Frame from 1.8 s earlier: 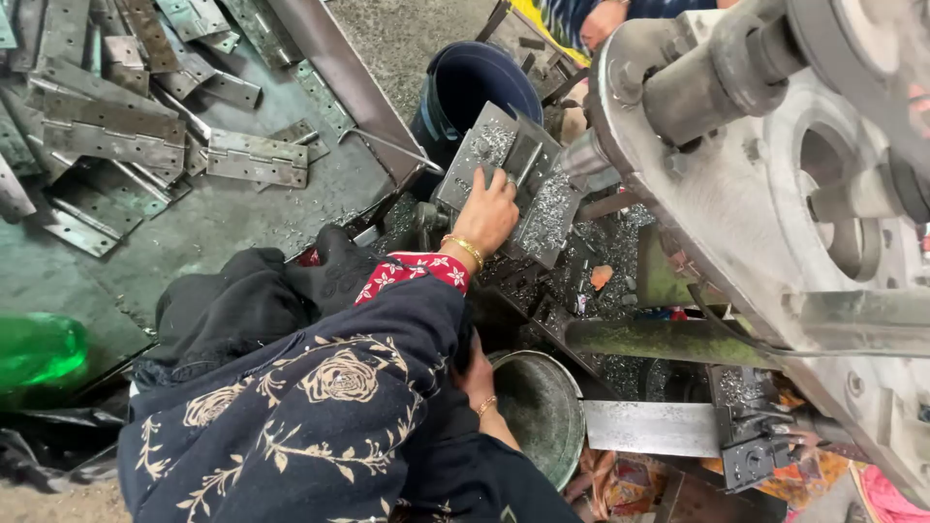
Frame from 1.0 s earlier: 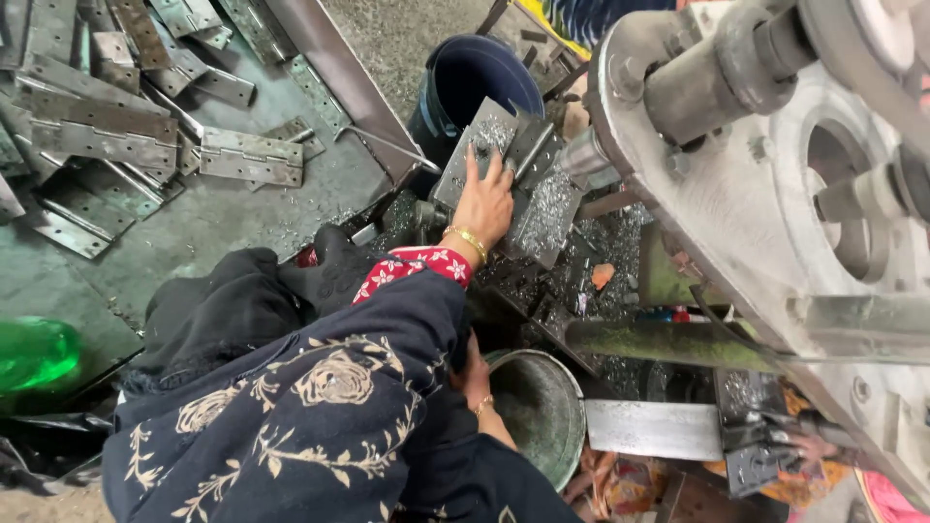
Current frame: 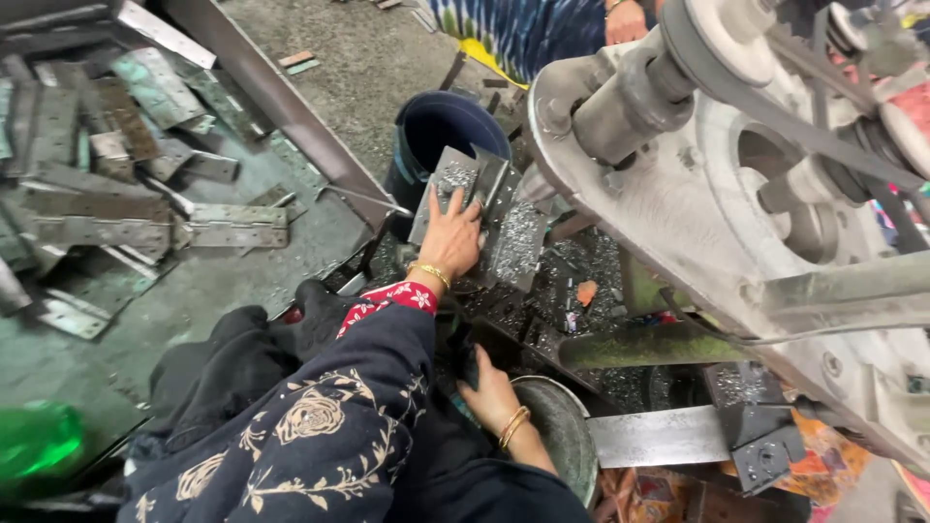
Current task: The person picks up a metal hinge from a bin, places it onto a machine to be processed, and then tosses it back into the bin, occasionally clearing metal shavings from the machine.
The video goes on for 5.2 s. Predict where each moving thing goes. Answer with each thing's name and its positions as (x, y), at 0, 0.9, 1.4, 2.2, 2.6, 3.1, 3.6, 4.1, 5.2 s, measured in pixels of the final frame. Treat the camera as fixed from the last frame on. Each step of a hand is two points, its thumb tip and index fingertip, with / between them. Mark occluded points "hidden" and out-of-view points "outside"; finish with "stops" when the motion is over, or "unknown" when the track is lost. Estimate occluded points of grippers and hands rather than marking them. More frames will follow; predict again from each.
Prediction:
steel butt hinge: (491, 182) (486, 237) (492, 260) (483, 235) (482, 221) (479, 214) (475, 207) (482, 204) (468, 185)
cloth-wrapped machine lever: (464, 359) (469, 344) (486, 367) (486, 367) (453, 367) (461, 351) (460, 360) (450, 378) (454, 355)
left hand: (482, 236)/(473, 223) (458, 286)/(455, 274) (475, 249)/(467, 240) (461, 265)/(458, 260) (460, 256)/(457, 249) (464, 249)/(458, 244) (466, 245)/(459, 241) (470, 249)/(463, 242) (455, 230)/(452, 212)
right hand: (460, 384)/(479, 342) (466, 372)/(485, 330) (494, 311)/(519, 278) (476, 323)/(491, 280) (446, 390)/(470, 346) (460, 379)/(477, 337) (456, 383)/(477, 340) (440, 393)/(462, 354) (457, 386)/(476, 342)

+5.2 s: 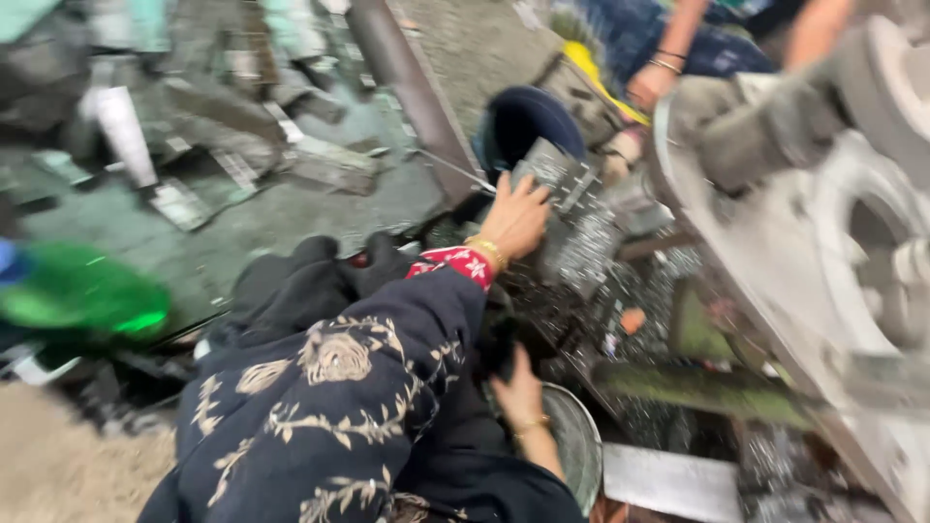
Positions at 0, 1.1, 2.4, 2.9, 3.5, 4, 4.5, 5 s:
steel butt hinge: (570, 189) (597, 192) (597, 192) (597, 192) hidden hidden hidden hidden
steel butt hinge: (331, 166) (375, 181) (567, 239) (570, 230) (576, 220) (590, 211) (593, 207) (589, 202)
cloth-wrapped machine lever: (498, 349) (524, 351) (517, 359) (502, 367) (503, 368) (496, 375) (511, 370) (509, 362)
left hand: (540, 229)/(541, 211) (361, 166)/(367, 149) (541, 273)/(535, 266) (545, 270)/(536, 265) (550, 259)/(544, 249) (563, 254)/(557, 245) (569, 247)/(560, 235) (560, 243)/(554, 233)
right hand: (493, 379)/(521, 343) (513, 371)/(536, 340) (506, 380)/(533, 345) (492, 385)/(521, 350) (493, 382)/(522, 350) (481, 383)/(513, 352) (495, 392)/(522, 357) (499, 385)/(525, 351)

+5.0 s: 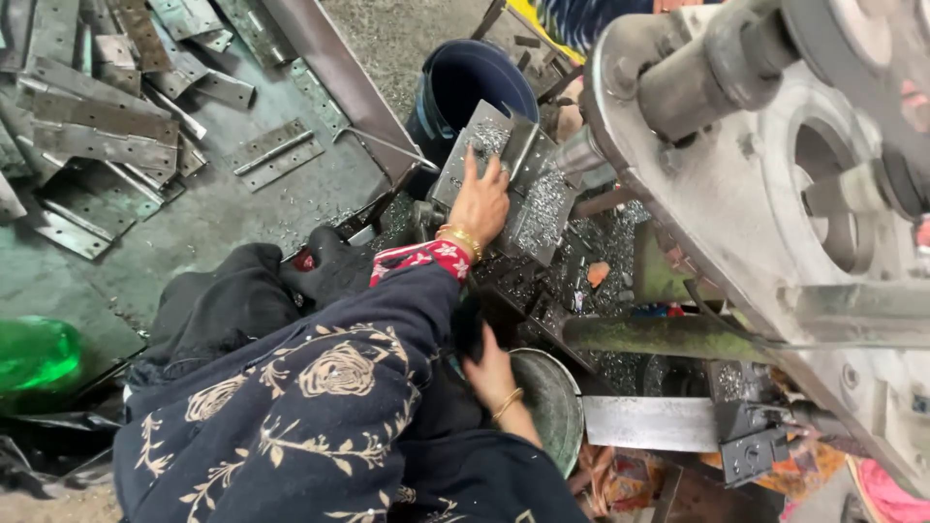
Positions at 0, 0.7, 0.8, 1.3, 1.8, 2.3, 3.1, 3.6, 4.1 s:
steel butt hinge: (525, 157) (505, 196) (507, 198) (543, 245) (507, 206) (512, 183) (512, 169) (517, 163) (518, 158)
cloth-wrapped machine lever: (469, 333) (475, 318) (476, 318) (491, 347) (491, 347) (461, 326) (459, 330) (453, 344) (469, 327)
left hand: (501, 205)/(494, 195) (481, 246)/(478, 233) (489, 244)/(487, 233) (520, 227)/(524, 212) (493, 256)/(492, 220) (488, 220)/(484, 216) (491, 210)/(484, 206) stops
right hand: (462, 357)/(485, 318) (466, 338)/(489, 304) (469, 333)/(492, 304) (533, 269)/(546, 256) (504, 259)/(515, 231) (452, 346)/(479, 310) (447, 351)/(475, 316) (441, 359)/(469, 323) (465, 352)/(483, 313)

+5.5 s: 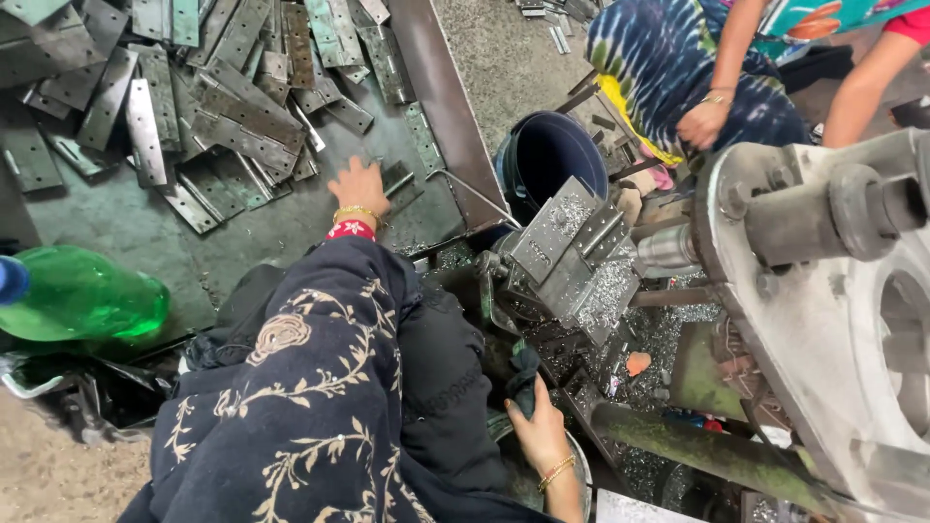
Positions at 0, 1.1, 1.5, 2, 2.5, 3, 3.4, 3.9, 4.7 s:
steel butt hinge: (389, 190) (587, 299) (579, 290) (579, 283) (580, 281) (590, 262) (586, 273) (591, 266) (601, 257)
cloth-wrapped machine lever: (523, 381) (516, 384) (507, 389) (500, 391) (483, 396) (495, 394) (507, 392) (489, 401) (488, 402)
left hand: (376, 189)/(376, 171) (550, 299)/(569, 275) (535, 322)/(534, 304) (541, 307)/(535, 295) (548, 304)/(539, 294) (558, 294)/(548, 282) (558, 316)/(549, 301) (564, 300)/(557, 290) (565, 292)/(558, 283)
right hand: (508, 403)/(537, 372) (501, 410)/(531, 371) (494, 414)/(522, 377) (490, 414)/(520, 375) (468, 403)/(503, 379) (481, 410)/(515, 376) (497, 408)/(528, 373) (472, 410)/(509, 380) (472, 417)/(507, 384)

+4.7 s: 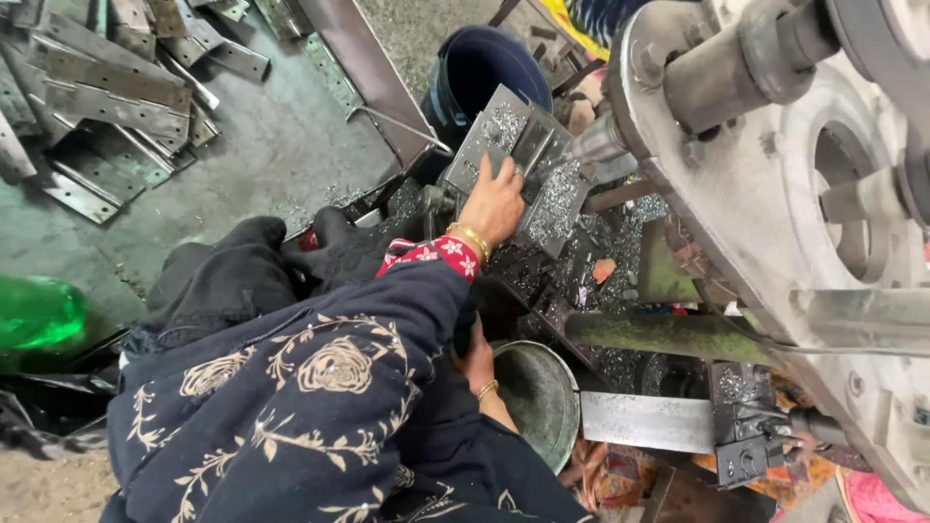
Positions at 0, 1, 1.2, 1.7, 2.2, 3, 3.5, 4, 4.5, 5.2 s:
steel butt hinge: (535, 157) (539, 142) (525, 157) (506, 188) (537, 235) (506, 191) (511, 182) (519, 167) (523, 157) (529, 158)
cloth-wrapped machine lever: (464, 331) (472, 314) (474, 305) (473, 305) (481, 336) (481, 336) (453, 325) (451, 330) (463, 322) (467, 316)
left hand: (514, 206)/(506, 199) (515, 188)/(510, 179) (504, 209)/(494, 206) (480, 238)/(478, 227) (519, 210)/(515, 199) (482, 225)/(482, 217) (488, 217)/(485, 211) (498, 205)/(493, 201) stops
right hand: (451, 349)/(479, 312) (463, 338)/(492, 298) (467, 331)/(489, 293) (462, 328)/(487, 290) (522, 263)/(549, 242) (487, 282)/(512, 250) (439, 339)/(469, 312) (440, 341)/(469, 309) (454, 344)/(477, 309) (461, 338)/(483, 304)

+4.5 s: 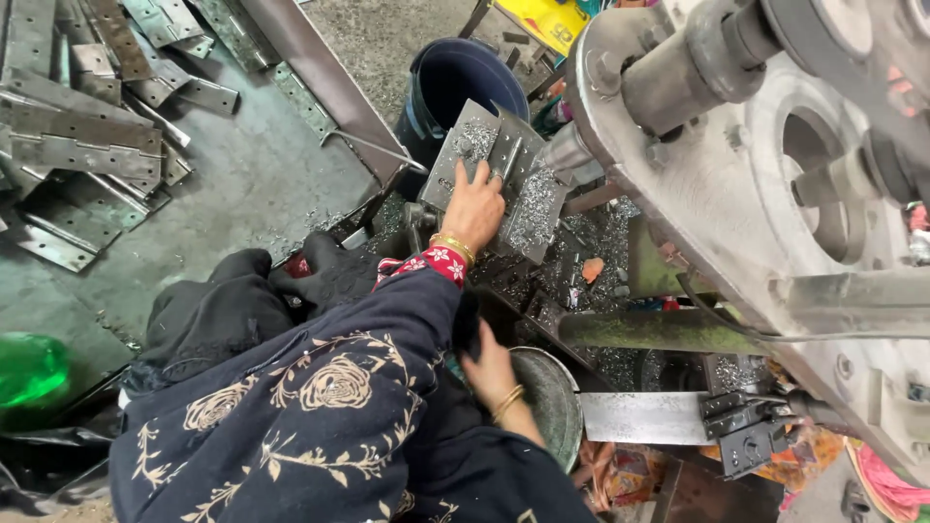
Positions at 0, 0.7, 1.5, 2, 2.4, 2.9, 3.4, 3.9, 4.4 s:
dark steel butt hinge: (87, 145) (87, 145) (87, 145) (87, 145) (87, 145) (239, 182) (305, 191) (320, 203) (315, 201)
cloth-wrapped machine lever: (466, 330) (470, 324) (480, 311) (488, 306) stops
left hand: (494, 207)/(489, 204) (495, 208)/(484, 201) (450, 184)/(443, 170) (111, 135)/(91, 125) (109, 142)/(75, 129) (228, 189)/(212, 174) (302, 200)/(279, 183) (294, 200)/(307, 184) (263, 235)/(286, 193)
right hand: (461, 353)/(480, 315) (467, 347)/(485, 310) (478, 333)/(501, 301) (486, 331)/(507, 301) (491, 330)/(512, 304) (488, 326)/(509, 299) (489, 326)/(509, 298) (490, 329)/(506, 298) (488, 334)/(507, 301)

